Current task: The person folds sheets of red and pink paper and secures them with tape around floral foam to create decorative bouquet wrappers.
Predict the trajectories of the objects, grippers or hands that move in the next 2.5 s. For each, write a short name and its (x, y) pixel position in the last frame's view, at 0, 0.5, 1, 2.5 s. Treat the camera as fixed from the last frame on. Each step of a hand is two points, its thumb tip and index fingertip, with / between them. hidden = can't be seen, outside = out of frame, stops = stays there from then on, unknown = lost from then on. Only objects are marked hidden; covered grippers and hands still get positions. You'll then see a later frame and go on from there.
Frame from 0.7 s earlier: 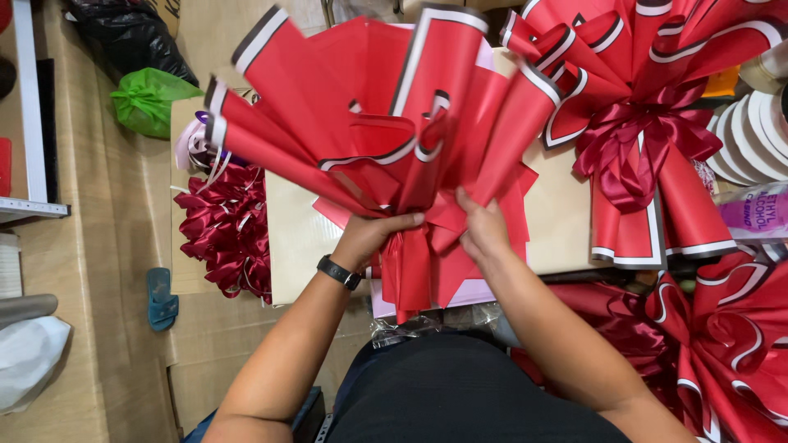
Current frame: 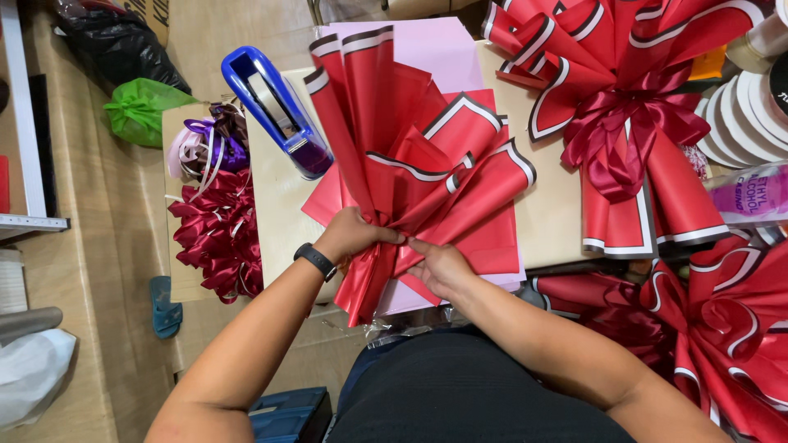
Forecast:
red paper bouquet wrapper with black-and-white trim: (396, 191) (390, 185) (386, 185) (368, 168)
left hand: (407, 240)/(388, 227) (414, 241)/(399, 222) (414, 242)/(400, 214) (418, 220)/(410, 203)
right hand: (408, 237)/(408, 233) (408, 230)/(416, 225) (408, 229)/(415, 222) (448, 198)/(459, 145)

